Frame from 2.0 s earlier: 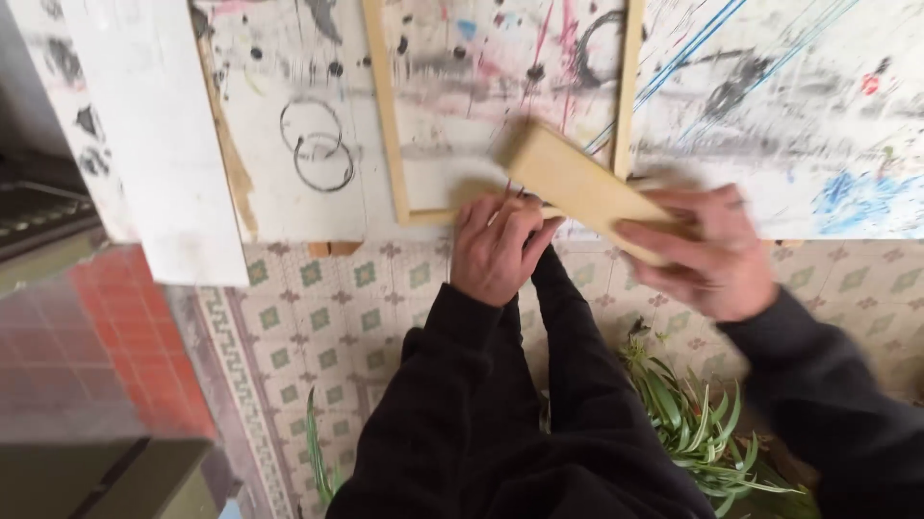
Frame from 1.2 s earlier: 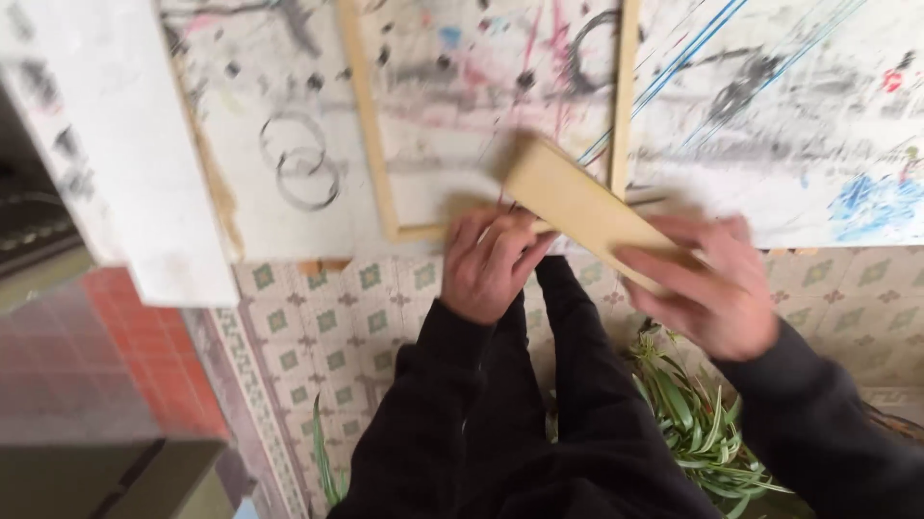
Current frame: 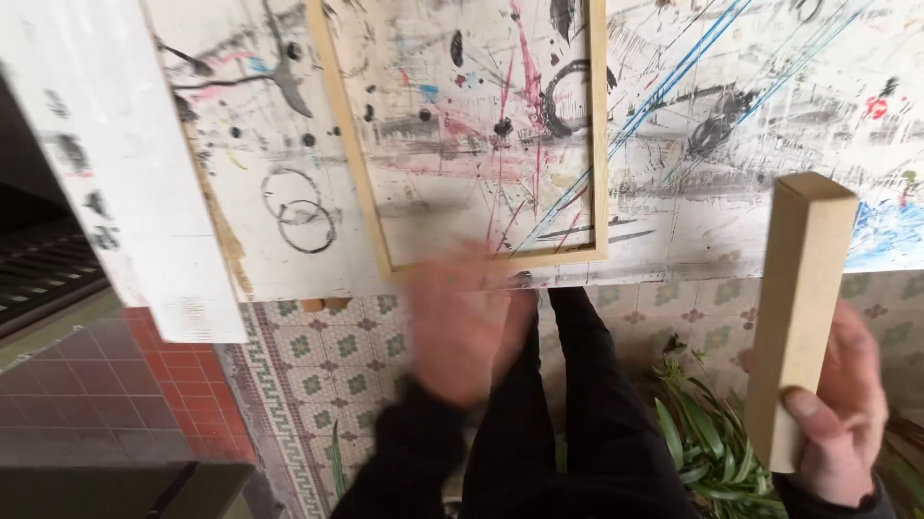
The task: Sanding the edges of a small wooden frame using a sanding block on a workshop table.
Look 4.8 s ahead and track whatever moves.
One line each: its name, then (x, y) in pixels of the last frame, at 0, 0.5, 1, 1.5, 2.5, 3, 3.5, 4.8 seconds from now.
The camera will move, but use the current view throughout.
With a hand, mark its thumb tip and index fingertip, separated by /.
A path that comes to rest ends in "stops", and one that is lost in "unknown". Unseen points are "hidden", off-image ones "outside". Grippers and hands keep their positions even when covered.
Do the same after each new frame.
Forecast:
light wooden picture frame: (469, 94) (477, 85) (701, 209) (704, 290) (681, 299) (689, 304) (688, 297) (717, 302)
tan sanding block: (798, 320) (806, 341) (733, 337) (554, 252) (551, 228) (577, 239) (588, 250) (584, 289)
left hand: (528, 287)/(512, 244) (363, 208)/(322, 178) (461, 334)/(440, 303) (481, 350)/(469, 327) (474, 347)/(471, 324) (479, 346)/(473, 321) (491, 345)/(486, 321) (499, 348)/(494, 325)
right hand: (792, 392)/(817, 321) (807, 428)/(787, 327) (726, 404)/(755, 336) (564, 315)/(544, 267) (547, 314)/(532, 265) (552, 305)/(550, 255) (573, 304)/(560, 270) (560, 320)/(550, 280)

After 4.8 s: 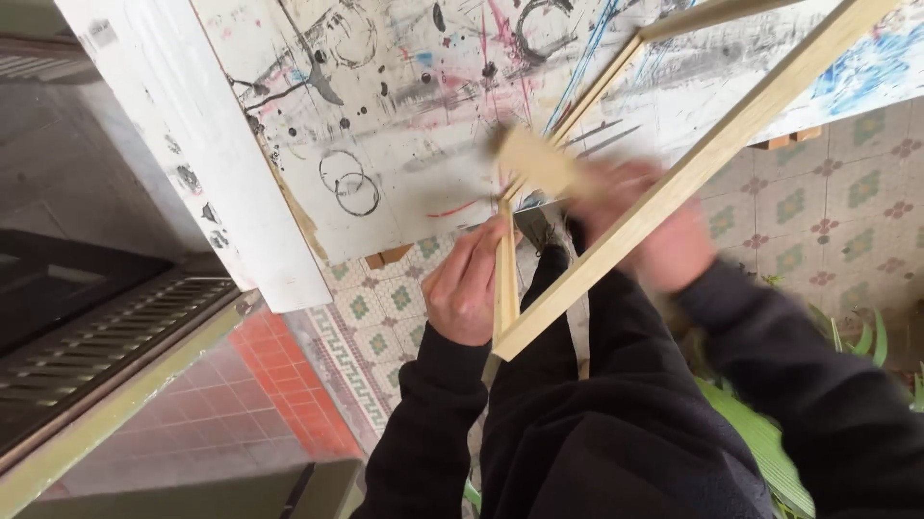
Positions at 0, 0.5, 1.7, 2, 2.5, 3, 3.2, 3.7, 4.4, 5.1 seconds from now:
light wooden picture frame: (671, 151) (669, 153) (670, 152) (674, 151) (677, 145) (657, 157) (650, 156) (645, 159) (627, 171) (622, 174)
tan sanding block: (580, 185) (557, 191) (575, 189) (580, 192) (594, 137) (650, 107) (612, 164) (586, 150) (656, 122) (621, 126)
right hand: (569, 217)/(549, 182) (577, 212)/(564, 182) (599, 191)/(586, 159) (602, 207)/(590, 175) (601, 186)/(593, 150) (626, 151)/(612, 127) (623, 171)/(612, 148) (601, 195)/(584, 169) (640, 157)/(625, 135) (617, 165)/(606, 131)

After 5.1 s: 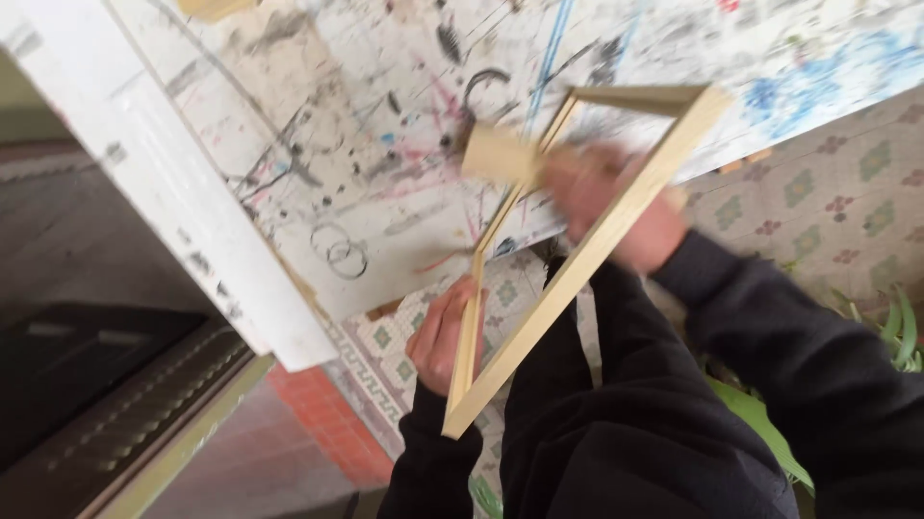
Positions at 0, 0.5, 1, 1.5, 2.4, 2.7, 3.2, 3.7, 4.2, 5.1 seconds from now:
light wooden picture frame: (563, 223) (570, 222) (561, 227) (550, 226) (529, 219) (495, 210) (525, 236) (526, 239) (533, 236) (517, 227)
tan sanding block: (563, 173) (590, 147) (608, 143) (596, 175) (601, 131) (571, 149) (578, 137) (581, 128) (592, 121) (562, 158)
left hand: (477, 299)/(467, 288) (475, 303)/(465, 289) (479, 296)/(467, 282) (477, 289)/(465, 277) (468, 295)/(459, 280) (483, 273)/(466, 251) (492, 228)/(488, 205) stops
right hand: (567, 208)/(549, 181) (581, 198)/(563, 174) (582, 192)/(568, 161) (582, 197)/(566, 175) (575, 193)/(560, 164) (570, 207)/(546, 166) (568, 181)/(536, 145) (569, 158)/(539, 125) (567, 163)/(542, 136) (566, 197)/(531, 167)

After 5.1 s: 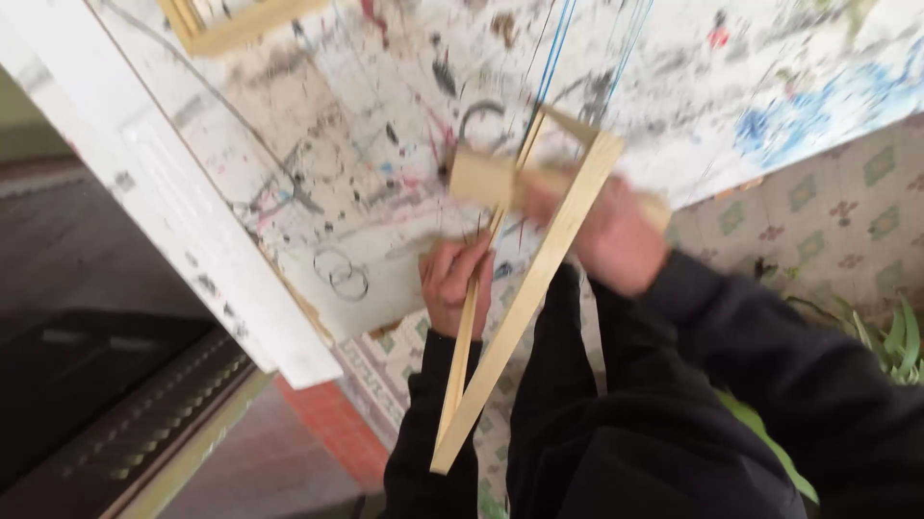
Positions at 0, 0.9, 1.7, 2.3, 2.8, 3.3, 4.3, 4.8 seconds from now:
light wooden picture frame: (517, 259) (381, 176) (395, 176) (395, 170) (397, 176) (400, 169) (404, 166) (408, 166)
tan sanding block: (560, 195) (561, 188) (566, 172) (581, 183) (564, 194) (559, 177) (546, 227) (506, 251)
left hand: (494, 260)/(487, 238) (469, 274)/(459, 263) (469, 276)/(460, 268) (469, 266)/(462, 257) (470, 274)/(462, 266) (469, 278)/(461, 271) (462, 261)/(456, 253) (468, 270)/(456, 265)
right hand: (564, 231)/(529, 204) (566, 210)/(534, 190) (560, 209)/(534, 183) (578, 204)/(547, 184) (572, 211)/(538, 193) (556, 213)/(531, 191) (550, 245)/(522, 222) (522, 275)/(489, 251)

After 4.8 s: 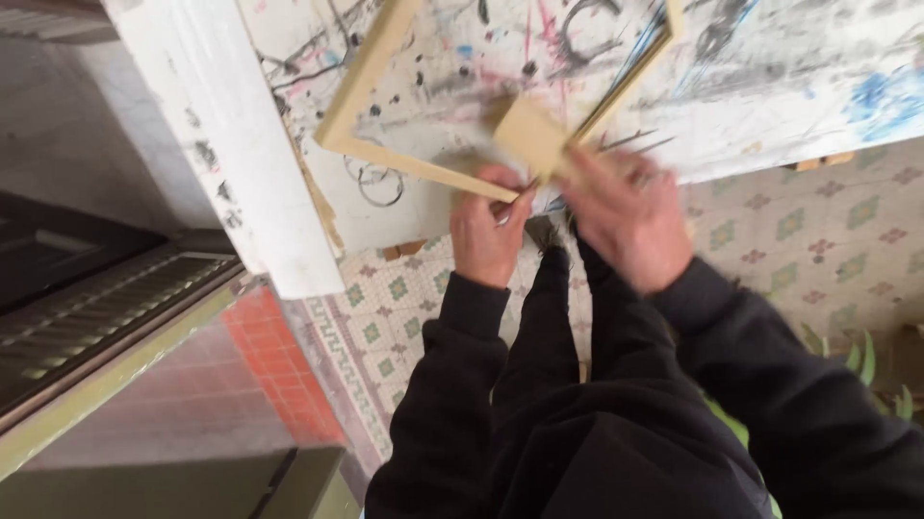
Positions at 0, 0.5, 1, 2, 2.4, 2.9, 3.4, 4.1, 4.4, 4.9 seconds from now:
light wooden picture frame: (498, 58) (478, 66) (481, 67) (480, 99) (492, 77) (488, 81) (485, 85) (450, 64) (419, 39) (508, 1)
tan sanding block: (589, 176) (613, 145) (570, 203) (575, 170) (579, 201) (562, 199) (615, 136) (807, 195) (884, 218) (864, 238)
left hand: (530, 196)/(519, 187) (506, 200)/(489, 182) (511, 198)/(492, 177) (509, 205)/(475, 172) (516, 196)/(484, 164) (514, 201)/(480, 170) (507, 205)/(475, 177) (542, 237)/(506, 200) (599, 343)/(531, 284) (458, 341)/(414, 275)
right hand: (596, 208)/(573, 171) (603, 182)/(595, 153) (590, 220)/(568, 192) (573, 225)/(555, 191) (583, 227)/(564, 195) (573, 223)/(559, 209) (594, 196)/(583, 179) (760, 250)/(790, 213) (838, 262)/(881, 234) (829, 262)/(877, 217)

